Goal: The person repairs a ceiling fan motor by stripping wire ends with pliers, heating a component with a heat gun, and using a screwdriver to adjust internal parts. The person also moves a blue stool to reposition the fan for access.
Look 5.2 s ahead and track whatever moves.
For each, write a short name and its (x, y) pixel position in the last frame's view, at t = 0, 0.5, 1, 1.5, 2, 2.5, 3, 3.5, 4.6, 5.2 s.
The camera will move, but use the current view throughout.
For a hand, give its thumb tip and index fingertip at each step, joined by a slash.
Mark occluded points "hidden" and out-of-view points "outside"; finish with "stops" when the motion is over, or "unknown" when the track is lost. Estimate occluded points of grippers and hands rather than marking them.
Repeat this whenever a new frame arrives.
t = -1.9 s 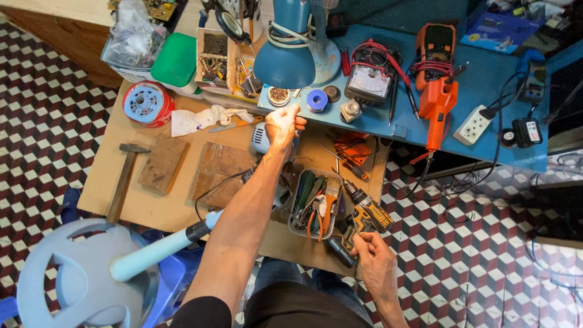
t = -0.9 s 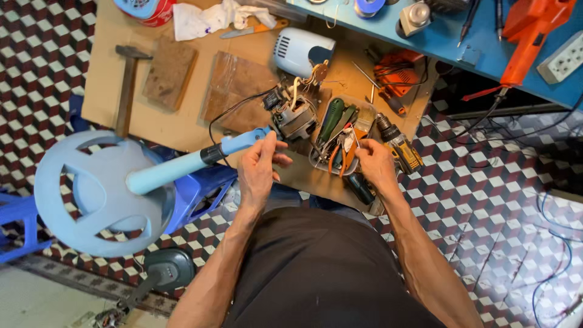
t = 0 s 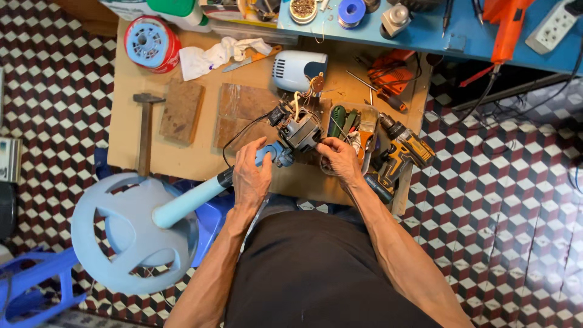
green utility knife: (336, 122) (336, 122) (336, 122) (341, 121) (337, 111) (404, 129) (387, 248) (392, 282) (324, 128) (339, 119)
round brown switch board with wires: (317, 84) (317, 84) (317, 84) (317, 84) (317, 84) (317, 84) (317, 84) (317, 84) (317, 84) (318, 105)
short thin wire piece: (338, 128) (354, 129) (361, 133) hidden hidden hidden hidden hidden hidden hidden
left hand: (269, 155)/(262, 139) (273, 146)/(268, 121) (312, 106)/(323, 80) (224, 164)/(225, 157) (195, 179)/(197, 172) (193, 166)/(199, 167) (264, 213)/(248, 202) (266, 206)/(270, 212) (243, 91)/(246, 93) (316, 86)/(311, 84)
right hand: (320, 146)/(318, 147) (358, 157)/(353, 160) (370, 156)/(361, 159) (346, 106)/(351, 104) (345, 98)/(359, 87) (426, 158)/(423, 151) (368, 249)/(371, 240) (373, 268)/(368, 254) (337, 145)/(341, 144) (337, 111)/(336, 111)

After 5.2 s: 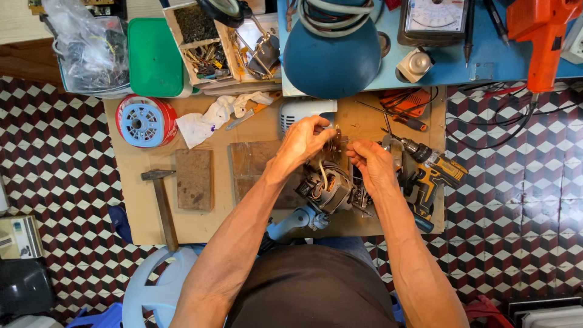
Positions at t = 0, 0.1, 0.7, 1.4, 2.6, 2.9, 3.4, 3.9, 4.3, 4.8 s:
green utility knife: (375, 170) (377, 170) (388, 172) stops
round brown switch board with wires: (333, 137) (334, 135) (335, 133) (313, 138) (308, 135) (306, 136) (308, 134) (302, 132) (308, 133) (309, 131)
left hand: (332, 132)/(324, 124) (338, 140)/(326, 125) (339, 136)/(329, 127) (309, 140)/(308, 135) (301, 136)/(302, 127) (310, 141)/(305, 129) (308, 140)/(296, 127) (302, 137)/(290, 129) (305, 137)/(296, 127) (306, 136)/(297, 122)
right hand: (357, 143)/(354, 142) (356, 142)/(354, 141) (357, 143)/(359, 137) (330, 142)/(327, 139) (321, 142)/(318, 142) (323, 144)/(322, 143) (319, 144)/(320, 138) (327, 137)/(325, 135) (318, 140)/(316, 140) (318, 139)/(316, 139)

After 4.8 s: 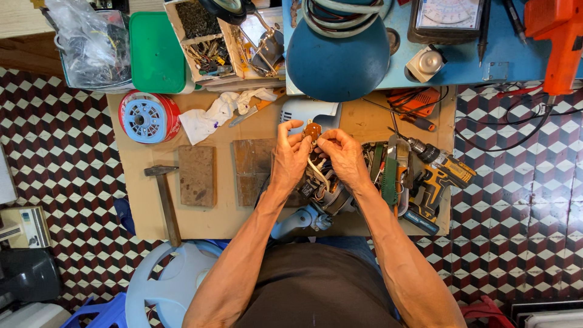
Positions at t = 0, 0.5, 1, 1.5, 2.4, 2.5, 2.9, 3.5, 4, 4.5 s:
orange soldering gun: (558, 23) (558, 23) (558, 23) (558, 23) outside outside outside (560, 162) (385, 140) (368, 128)
round brown switch board with wires: (312, 131) (316, 131) (317, 127) (323, 134) (317, 136) (319, 134) (321, 136) (320, 148) stops
left hand: (309, 137)/(300, 123) (313, 136)/(305, 122) (318, 137)/(318, 133) (325, 140)/(322, 140) (320, 142)/(318, 147) (319, 141)/(317, 146) (321, 142)/(320, 145) (320, 155)/(320, 158) stops
right hand: (321, 141)/(319, 140) (326, 139)/(323, 136) (324, 138)/(321, 138) (368, 144)/(367, 137) outside outside outside/(572, 233) (464, 160)/(478, 141) (340, 155)/(349, 141) (327, 139)/(336, 139)

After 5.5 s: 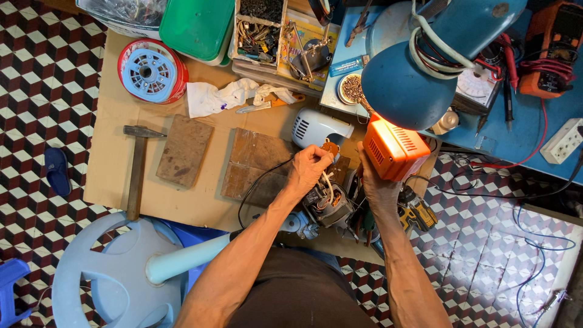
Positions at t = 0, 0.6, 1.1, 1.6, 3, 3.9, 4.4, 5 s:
orange soldering gun: (394, 150) (398, 150) (398, 151) (397, 152) (407, 186) (401, 179) (398, 181) (395, 177)
right hand: (359, 152)/(370, 150) (360, 151)/(368, 151) (361, 151)/(368, 151) (359, 154)/(365, 153) (369, 186)/(372, 186) (365, 186)/(370, 181) (364, 188)/(368, 190) (361, 185)/(367, 184)

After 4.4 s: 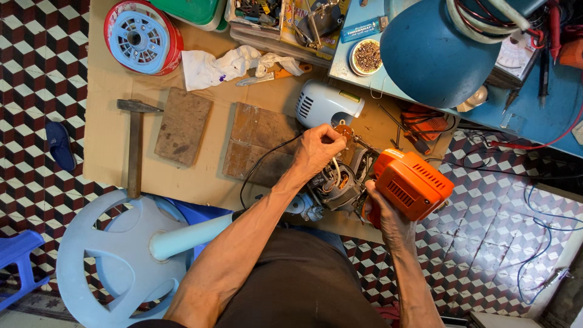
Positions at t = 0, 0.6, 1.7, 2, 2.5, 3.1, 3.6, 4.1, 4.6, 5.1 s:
orange soldering gun: (409, 185) (405, 181) (407, 176) (407, 175) (409, 176) (410, 172) stops
right hand: (370, 187)/(374, 187) (367, 184)/(373, 181) stops

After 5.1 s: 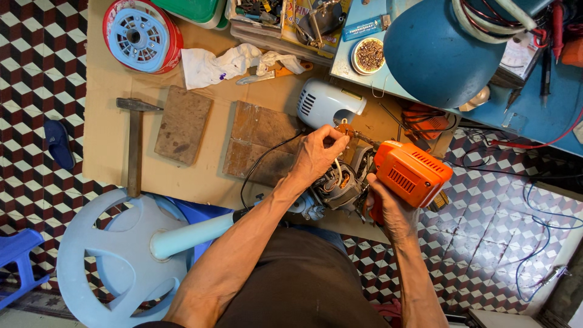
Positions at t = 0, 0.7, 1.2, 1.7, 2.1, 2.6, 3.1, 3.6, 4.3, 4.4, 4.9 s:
orange soldering gun: (410, 175) (411, 176) (453, 211) (576, 178) outside outside (564, 112) (543, 106) stops
round brown switch board with wires: (344, 130) (344, 132) (352, 136) (356, 140) (358, 140) (362, 139) (363, 135) (349, 129) (346, 128) stops
left hand: (346, 139)/(341, 141) (346, 140)/(340, 140) (349, 142)/(344, 142) (356, 147)/(351, 149) (358, 148)/(354, 150) (361, 148)/(357, 151) (366, 143)/(360, 145) (348, 139)/(344, 138) (346, 138)/(340, 138) (343, 138)/(336, 137) (342, 138)/(339, 117)
right hand: (371, 180)/(375, 178) (371, 180)/(376, 176) (405, 197)/(411, 188) (552, 183)/outside (544, 154)/outside (552, 139)/outside (531, 117)/outside (370, 151)/(369, 146) (350, 141)/(354, 136) stops

